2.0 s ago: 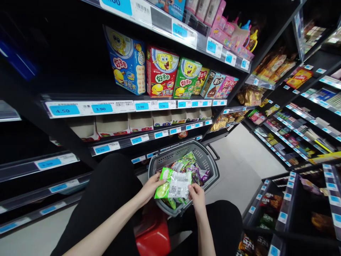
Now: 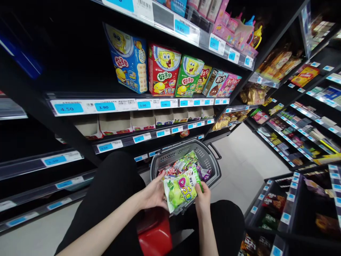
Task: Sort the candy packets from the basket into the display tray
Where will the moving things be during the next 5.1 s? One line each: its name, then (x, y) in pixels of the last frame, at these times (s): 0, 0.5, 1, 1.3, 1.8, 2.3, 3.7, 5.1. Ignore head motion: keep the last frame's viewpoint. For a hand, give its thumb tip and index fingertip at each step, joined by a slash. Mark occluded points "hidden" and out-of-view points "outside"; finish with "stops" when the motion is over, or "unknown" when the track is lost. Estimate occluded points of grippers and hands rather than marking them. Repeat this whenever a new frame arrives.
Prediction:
left hand: (171, 179)/(179, 186) (174, 193)/(176, 173) (174, 186)/(175, 183) (172, 180)/(170, 185) (169, 188)/(173, 181) (173, 184)/(164, 192) (169, 185)/(169, 177) (173, 191)/(174, 190)

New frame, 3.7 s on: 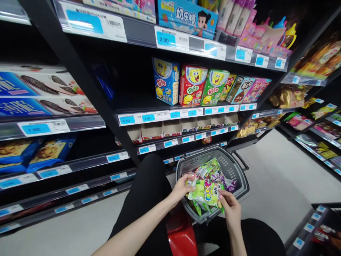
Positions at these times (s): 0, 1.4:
left hand: (196, 188)/(195, 180) (200, 195)/(200, 194)

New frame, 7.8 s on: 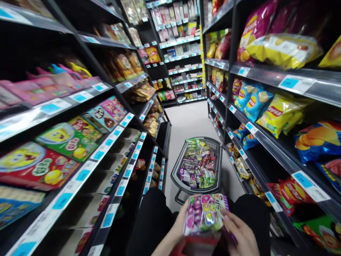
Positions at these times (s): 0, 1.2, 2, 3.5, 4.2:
purple candy packet: (205, 214) (198, 182) (192, 195) (200, 182) (199, 180)
left hand: (199, 212)/(200, 194) (191, 182)/(189, 176) (189, 192)/(195, 178) (193, 179)/(193, 181) (194, 179)/(193, 180)

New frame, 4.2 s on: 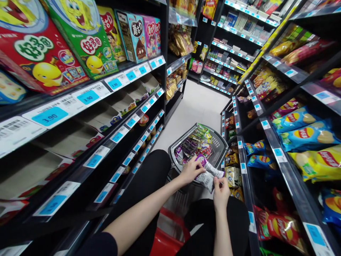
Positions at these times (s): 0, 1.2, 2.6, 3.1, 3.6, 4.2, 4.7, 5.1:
purple candy packet: (209, 174) (212, 174) (205, 178) (204, 189) (216, 174) (214, 177) (214, 178) (211, 179)
left hand: (205, 170)/(203, 171) (209, 190)/(214, 173) (209, 179)/(208, 165) (207, 182)/(207, 178) (207, 174)/(208, 162) (207, 173)/(208, 169) (209, 174)/(209, 168) (207, 174)/(209, 174)
right hand: (215, 177)/(217, 185) (210, 178)/(213, 171) (209, 180)/(205, 175) (219, 180)/(217, 172) (223, 179)/(227, 173) (222, 179)/(221, 181) (219, 181)/(219, 179) (219, 180)/(218, 184)

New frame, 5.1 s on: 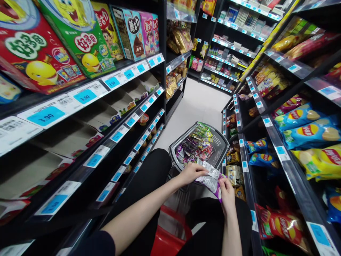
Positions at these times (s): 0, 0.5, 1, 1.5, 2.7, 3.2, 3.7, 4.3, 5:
purple candy packet: (212, 178) (214, 174) (213, 178) (212, 180) (210, 170) (210, 172) (210, 176) (207, 170) (209, 170)
left hand: (208, 174)/(209, 173) (206, 176)/(208, 166) (206, 172)/(207, 173) (207, 177)/(208, 170) (206, 165)/(205, 166) (205, 166)/(204, 168) (204, 169)/(201, 171) (205, 166)/(201, 168) (201, 164)/(203, 162)
right hand: (220, 179)/(219, 183) (221, 180)/(222, 176) (220, 180)/(220, 181) (221, 180)/(221, 182) (219, 173)/(217, 176) (219, 173)/(218, 177) (218, 176)/(219, 183) (216, 170)/(217, 178) (225, 175)/(222, 173)

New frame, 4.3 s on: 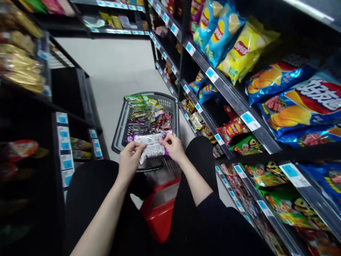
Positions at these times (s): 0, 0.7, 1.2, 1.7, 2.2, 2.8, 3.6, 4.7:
purple candy packet: (151, 146) (153, 144) (153, 139) (156, 145) (153, 147) (156, 141) (167, 144) hidden
left hand: (146, 145)/(145, 148) (143, 144)/(143, 141) (143, 146)/(145, 141) (139, 147)/(137, 157) (136, 146)/(143, 147) (141, 149)/(138, 149) (141, 146)/(143, 141) (153, 166)/(152, 162)
right hand: (159, 139)/(166, 145) (170, 136)/(168, 136) (168, 142)/(170, 134) (166, 140)/(170, 143) (174, 137)/(169, 143) (168, 143)/(170, 141) (160, 150)/(165, 145) unknown

